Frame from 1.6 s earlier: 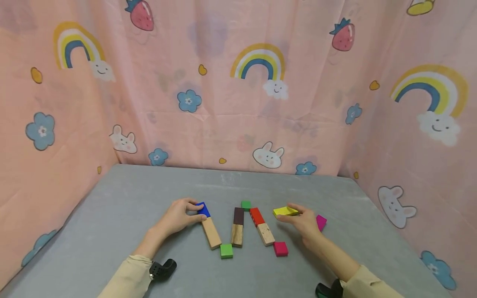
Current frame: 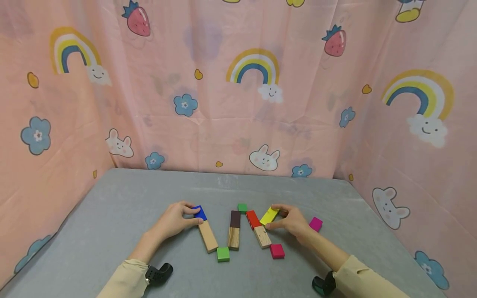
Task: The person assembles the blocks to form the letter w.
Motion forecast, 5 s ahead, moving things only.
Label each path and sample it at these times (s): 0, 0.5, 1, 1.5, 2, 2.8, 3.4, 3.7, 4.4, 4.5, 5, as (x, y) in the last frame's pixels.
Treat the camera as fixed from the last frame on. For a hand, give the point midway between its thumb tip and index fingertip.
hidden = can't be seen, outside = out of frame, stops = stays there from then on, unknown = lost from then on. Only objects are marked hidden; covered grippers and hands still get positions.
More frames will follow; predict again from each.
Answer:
long yellow block: (270, 216) (270, 215) (269, 216) (274, 213) (284, 224) (285, 231) stops
right hand: (275, 216) (275, 215) (276, 215) (280, 213) (290, 221) (291, 228) (290, 230) (290, 230) (293, 226) (297, 223) (320, 219)

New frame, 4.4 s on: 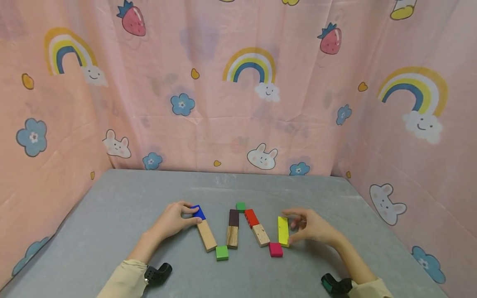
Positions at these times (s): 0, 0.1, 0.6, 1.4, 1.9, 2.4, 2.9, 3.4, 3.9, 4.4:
magenta block: (314, 219) (314, 219) (314, 219) (312, 224) (311, 223) (310, 221) (302, 216) (285, 210) stops
right hand: (291, 224) (295, 220) (318, 216) (318, 223) (315, 224) (314, 221) (306, 217) (289, 210) stops

